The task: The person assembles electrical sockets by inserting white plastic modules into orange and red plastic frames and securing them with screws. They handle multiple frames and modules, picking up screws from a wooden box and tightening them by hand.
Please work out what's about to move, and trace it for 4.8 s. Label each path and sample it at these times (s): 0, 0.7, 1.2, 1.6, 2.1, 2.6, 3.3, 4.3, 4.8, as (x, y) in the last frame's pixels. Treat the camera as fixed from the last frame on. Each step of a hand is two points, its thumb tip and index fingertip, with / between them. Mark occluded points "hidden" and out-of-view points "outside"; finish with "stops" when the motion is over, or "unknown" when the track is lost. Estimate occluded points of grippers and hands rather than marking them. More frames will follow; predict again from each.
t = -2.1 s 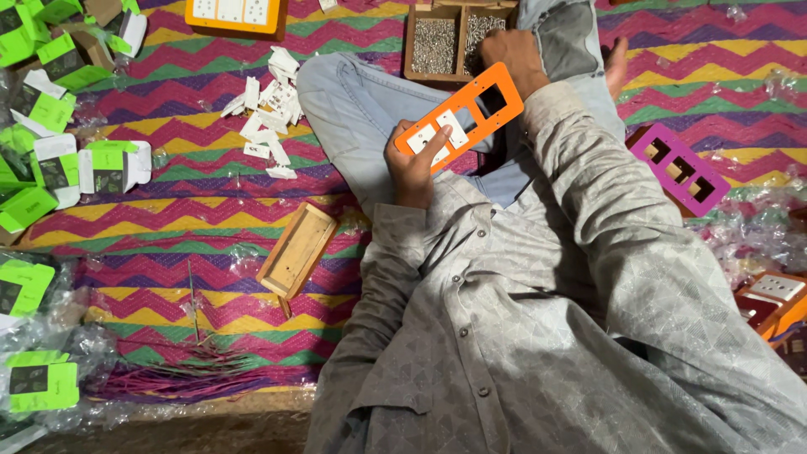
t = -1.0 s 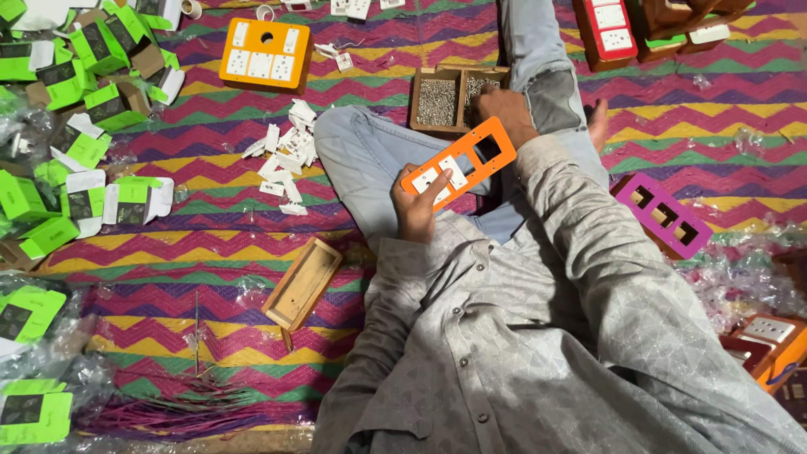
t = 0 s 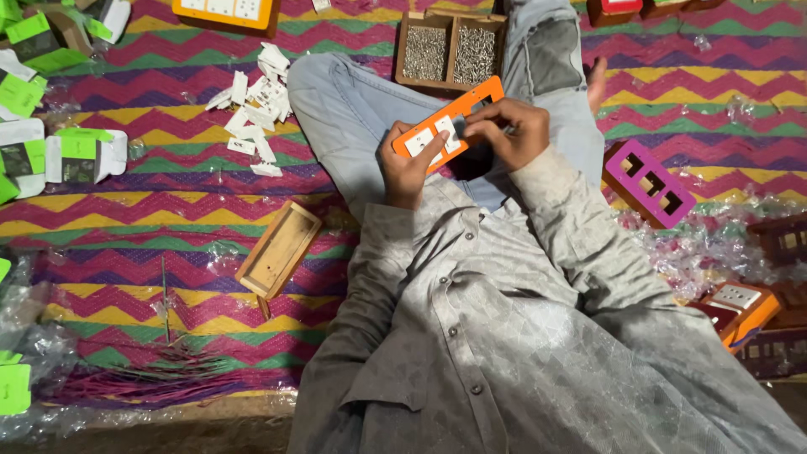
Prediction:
right hand: (477, 120)/(477, 118) (454, 135)/(463, 123) (447, 138)/(467, 90) (450, 143)/(462, 105) (444, 141)/(459, 103) (448, 136)/(462, 116) (451, 136)/(455, 114) (450, 133)/(463, 113) (455, 122)/(477, 86)

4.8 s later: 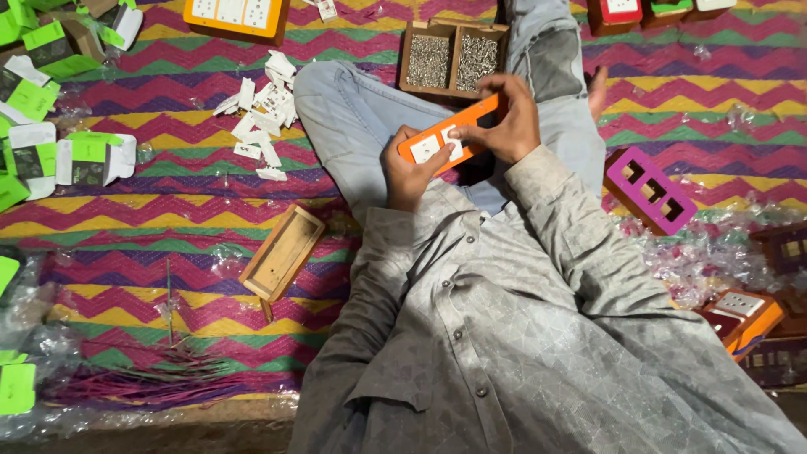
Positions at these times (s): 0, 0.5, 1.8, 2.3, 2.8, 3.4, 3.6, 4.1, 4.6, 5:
orange socket frame with white modules: (451, 132) (467, 120) (380, 112) (379, 113) (381, 111) (378, 112) stops
left hand: (449, 145)/(428, 144) (466, 149)/(431, 116) (368, 138)/(388, 113) (352, 137)/(384, 105) (355, 136)/(388, 107) (352, 133)/(375, 108) stops
right hand: (458, 129)/(479, 94) (491, 90)/(486, 97) (439, 72)/(436, 66) (436, 82)/(444, 76) (423, 63)/(422, 55) (406, 122)/(403, 112) stops

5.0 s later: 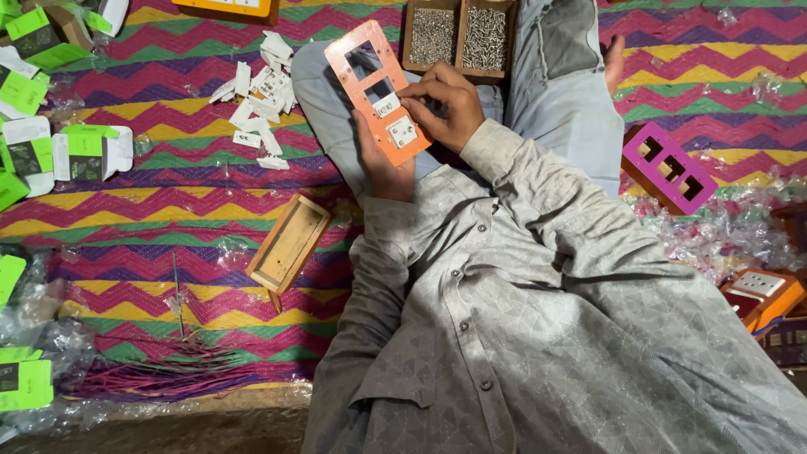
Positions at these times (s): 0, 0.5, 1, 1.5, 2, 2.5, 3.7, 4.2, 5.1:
orange socket frame with white modules: (377, 93) (374, 92) (375, 92) (375, 92) (374, 92) (395, 82) (408, 115) stops
left hand: (353, 116)/(375, 88) (352, 117)/(373, 88) (351, 117)/(371, 88) (350, 116)/(375, 87) (347, 117)/(369, 88) (351, 119)/(390, 88) (419, 119)/(427, 105) stops
right hand: (409, 106)/(404, 92) (406, 118)/(409, 94) (407, 119)/(407, 91) (407, 122)/(411, 107) (404, 124)/(409, 97) (409, 124)/(413, 90) (485, 48)/(487, 49) (476, 34)/(477, 26) (473, 19)/(482, 22)

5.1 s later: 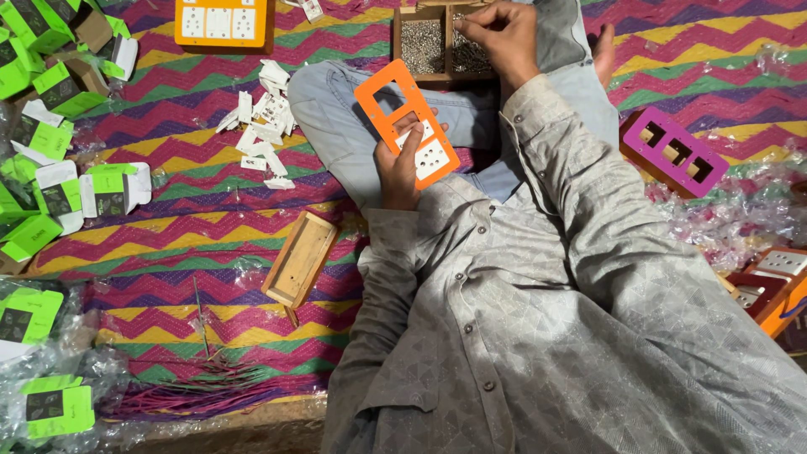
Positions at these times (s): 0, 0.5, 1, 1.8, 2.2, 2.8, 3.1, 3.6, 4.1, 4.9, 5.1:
left hand: (417, 126)/(423, 111) (417, 126)/(423, 112) (420, 126)/(420, 115) (424, 126)/(421, 117) (424, 129)/(420, 118) (425, 126)/(425, 115) (423, 127)/(417, 115) (416, 127)/(408, 116) (408, 127)/(403, 121) stops
right hand: (461, 23)/(470, 25) (454, 34)/(449, 26) (431, 135)/(434, 120) (430, 138)/(437, 121) (433, 140)/(440, 110) (428, 137)/(420, 109) (426, 136)/(423, 108) (423, 135)/(426, 103) (418, 153)/(416, 112) stops

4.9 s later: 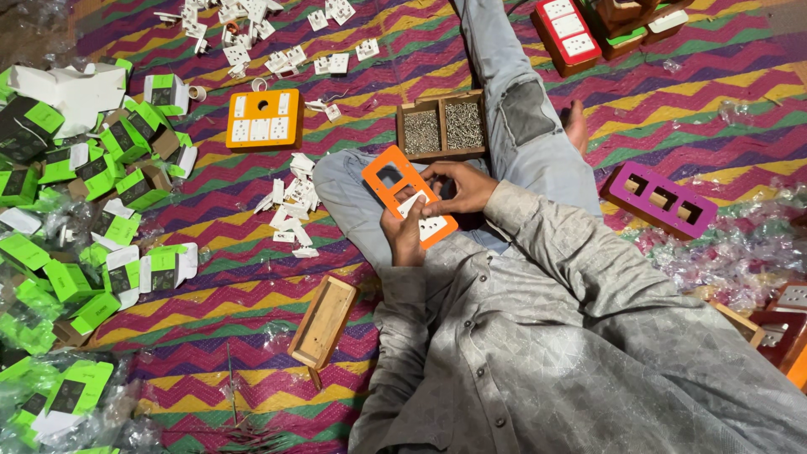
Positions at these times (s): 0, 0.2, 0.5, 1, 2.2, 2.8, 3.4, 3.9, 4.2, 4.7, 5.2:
right hand: (426, 215)/(419, 186) (427, 216)/(418, 186) (427, 212)/(419, 187) (428, 197)/(419, 182) (435, 194)/(425, 177) (436, 194)/(424, 178) (437, 196)/(425, 179) (441, 193)/(429, 176) (437, 195)/(433, 174) (428, 191)/(432, 185) (428, 193)/(430, 184)

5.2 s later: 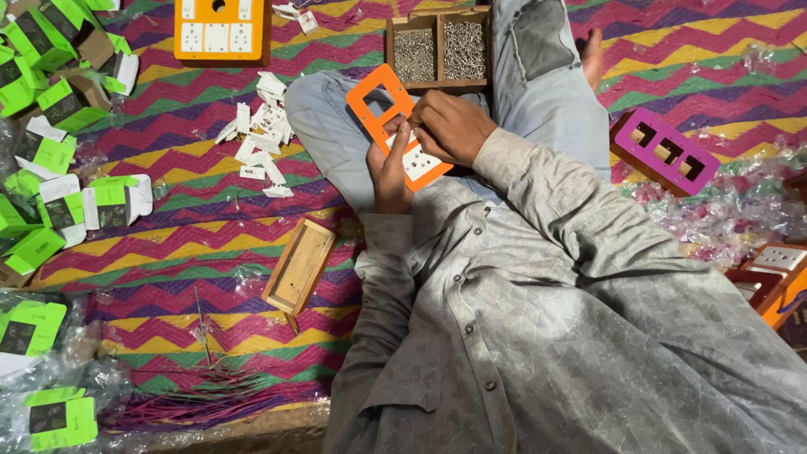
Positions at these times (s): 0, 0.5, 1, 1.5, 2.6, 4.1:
left hand: (402, 128)/(406, 122) (401, 126)/(406, 119) (402, 128)/(405, 121) (401, 127)/(405, 119) (419, 130)/(419, 119) (422, 128)/(419, 118)
right hand: (418, 131)/(421, 121) (416, 135)/(420, 122) (423, 132)/(422, 125) (423, 139)/(417, 130) (462, 72)/(455, 64) (444, 124)/(441, 125)

